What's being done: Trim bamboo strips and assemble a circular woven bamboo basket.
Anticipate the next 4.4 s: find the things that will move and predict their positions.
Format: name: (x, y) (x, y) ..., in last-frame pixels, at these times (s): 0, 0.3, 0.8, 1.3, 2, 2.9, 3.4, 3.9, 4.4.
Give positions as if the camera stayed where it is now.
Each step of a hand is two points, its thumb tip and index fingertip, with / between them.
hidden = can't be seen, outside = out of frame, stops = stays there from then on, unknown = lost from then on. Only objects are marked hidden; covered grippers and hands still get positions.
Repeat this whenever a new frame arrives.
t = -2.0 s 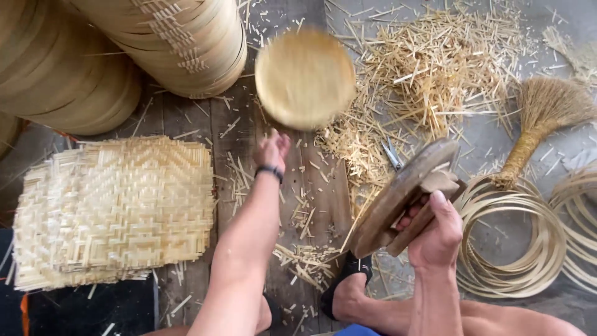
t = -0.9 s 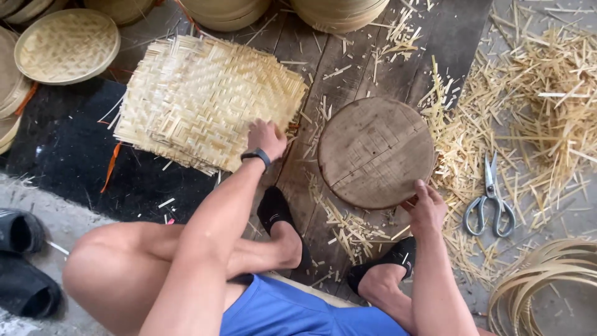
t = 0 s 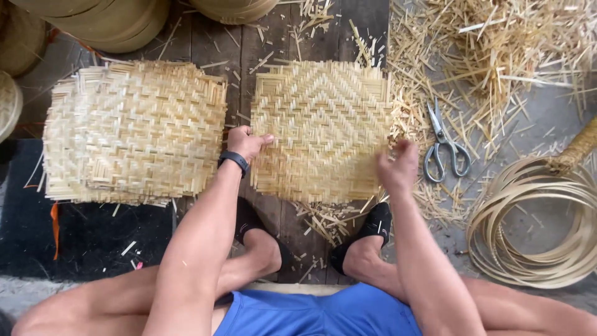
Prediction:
thin bamboo hoop: hidden hidden hidden hidden outside (370, 120) (366, 164) (353, 176) (357, 168)
left hand: (273, 136)/(261, 138) (271, 132)/(262, 134) (276, 140)/(270, 139) (270, 136)/(256, 140) (268, 133)/(251, 121) (268, 94)/(292, 102) (301, 117)/(314, 136) (290, 123)/(282, 146) (278, 116)/(274, 143)
right hand: (377, 152)/(391, 144) (319, 162)/(323, 133) (323, 166)/(325, 134) (487, 162)/(514, 166) outside/(596, 197) (478, 117)/(468, 99) (468, 109)/(437, 123) (431, 116)/(429, 145) (449, 111)/(446, 142)

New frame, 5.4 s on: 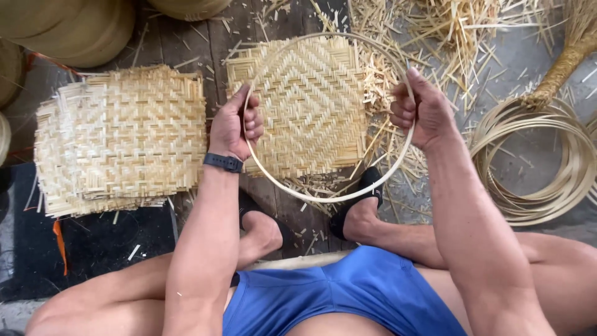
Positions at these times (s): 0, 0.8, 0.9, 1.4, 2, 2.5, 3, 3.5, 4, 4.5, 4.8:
woven bamboo mat: (298, 106) (298, 106) (298, 106) (298, 106) (298, 106) (298, 106) (306, 81) (305, 98) (303, 111) (298, 119) (295, 119)
thin bamboo hoop: (329, 117) (308, 93) (302, 96) (300, 106) (304, 107) (302, 107) (312, 105) (308, 116) (304, 119) (299, 123) (296, 121)
left hand: (242, 84)/(252, 103) (220, 93)/(235, 98) (223, 97)/(232, 102) (242, 116)/(236, 113) (248, 120)/(244, 120) (246, 115)/(240, 113) (301, 39)/(295, 35) (299, 42)/(289, 60) (292, 46)/(293, 54) (259, 58)/(262, 77) (226, 71)/(237, 82)
right hand: (410, 69)/(399, 92) (390, 72)/(378, 79) (374, 80)/(372, 78) (362, 101)/(364, 94) (361, 102)/(365, 97) (358, 101)/(361, 97) (287, 164)/(286, 124) (314, 44)/(314, 48) (340, 56)/(342, 83) (341, 57)/(339, 85) (363, 60)/(364, 69)

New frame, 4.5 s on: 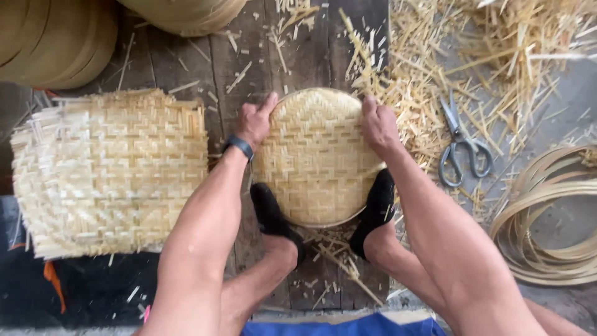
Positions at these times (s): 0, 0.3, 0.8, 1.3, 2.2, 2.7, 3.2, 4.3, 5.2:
round wooden mold: hidden hidden hidden hidden (324, 166) (329, 150) (330, 157) (340, 157) (328, 162)
woven bamboo mat: (317, 157) (314, 153) (319, 135) (316, 141) hidden hidden hidden hidden hidden
thin bamboo hoop: (317, 159) (314, 155) (319, 138) (316, 143) (324, 166) (329, 149) (329, 157) (338, 157) (324, 162)
metal scissors: (460, 140) (460, 140) (460, 140) (460, 140) (442, 143) (516, 166) (405, 159) (404, 135) (403, 138)
left hand: (276, 92)/(278, 108) (238, 102)/(250, 108) (248, 119)/(257, 134) (237, 135)/(250, 131) (321, 175)/(287, 148) (361, 167)/(354, 128) (379, 151)/(326, 136) (367, 192)/(352, 143) (325, 213)/(347, 167)
right hand: (372, 93)/(367, 121) (400, 103)/(399, 106) (401, 124)/(386, 136) (403, 132)/(383, 143) (434, 175)/(457, 161) (508, 194)/(545, 189) (407, 173)/(424, 169) (417, 151)/(428, 132) (413, 145)/(427, 143)

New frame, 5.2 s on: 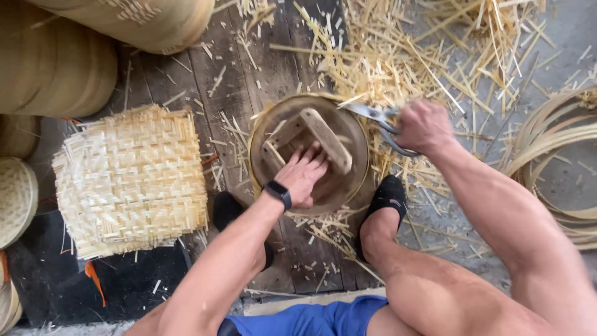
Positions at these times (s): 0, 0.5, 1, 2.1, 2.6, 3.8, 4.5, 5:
metal scissors: (384, 119) (386, 121) (388, 120) (364, 114) (373, 109) (386, 118) (420, 104) (448, 75)
left hand: (312, 203)/(328, 156) (342, 162)/(312, 121) (332, 185)/(334, 132) (348, 173)/(321, 131) (335, 190)/(330, 140) (294, 201)/(321, 177) (302, 198)/(318, 184) (314, 198)/(318, 184)
right hand: (397, 125)/(412, 121) (402, 131)/(411, 122) (400, 134)/(412, 127) (381, 124)/(398, 102) (391, 119)/(402, 104) (399, 131)/(416, 117) (418, 124)/(432, 125) (438, 85)/(450, 88)

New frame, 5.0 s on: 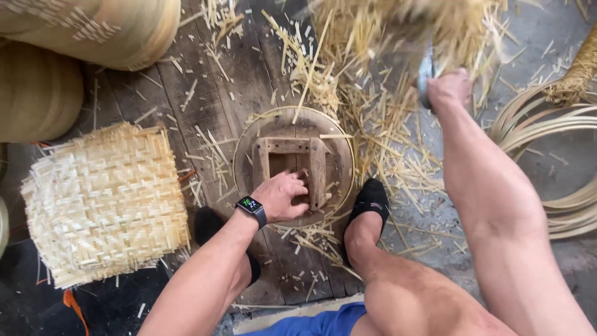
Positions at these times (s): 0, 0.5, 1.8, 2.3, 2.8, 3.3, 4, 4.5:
round wooden mold: (293, 166) (300, 167) (299, 147) (294, 141) (287, 149) (366, 175) (348, 174) (309, 179)
woven bamboo mat: hidden hidden hidden hidden (265, 129) (274, 113) (280, 128) (319, 92)
thin bamboo hoop: (293, 166) (300, 167) (300, 146) (296, 140) (279, 138) (275, 112) (280, 128) (321, 90)
metal scissors: (426, 73) (414, 109) stops
left hand: (300, 208)/(303, 194) (310, 96)/(301, 112) (247, 165)/(242, 163) (265, 191)/(261, 191) (249, 172)/(234, 168) (231, 134)/(231, 124) (202, 90)/(195, 105) (297, 166)/(302, 149)
right hand: (417, 83)/(430, 85) (363, 146)/(369, 142) (360, 149)/(364, 142) (348, 163)/(354, 164) (315, 145)/(304, 134) (440, 151)/(399, 130) (375, 174)/(364, 185) (373, 169)/(368, 181)

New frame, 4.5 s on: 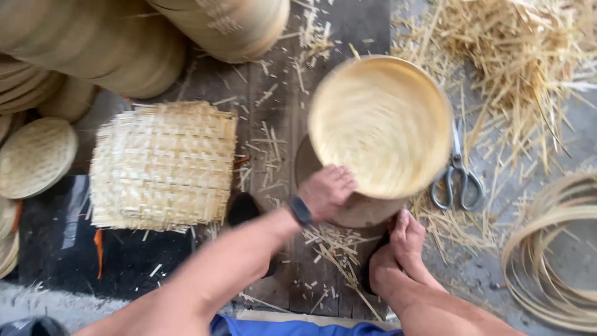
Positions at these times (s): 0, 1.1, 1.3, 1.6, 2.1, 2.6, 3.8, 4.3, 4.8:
round wooden mold: (347, 201) (343, 174) stops
woven bamboo mat: (173, 164) (173, 164) (173, 164) (173, 164) (173, 164) (154, 172) (119, 166) (146, 166) (142, 164)
left hand: (342, 185)/(350, 172) (230, 124)/(217, 102) (213, 125)/(193, 103) (201, 158)/(175, 141) (224, 182)/(190, 167) (217, 180)/(198, 175) (147, 179)/(148, 164) (165, 174)/(128, 152) (195, 163)/(155, 158)
right hand: (403, 211)/(394, 222) (396, 212)/(385, 220) (382, 217)/(378, 224) (388, 218)/(382, 227) (389, 222)/(383, 225) (388, 221)/(382, 227) (391, 221)/(387, 226) (398, 213)/(393, 223) (397, 208)/(393, 219)

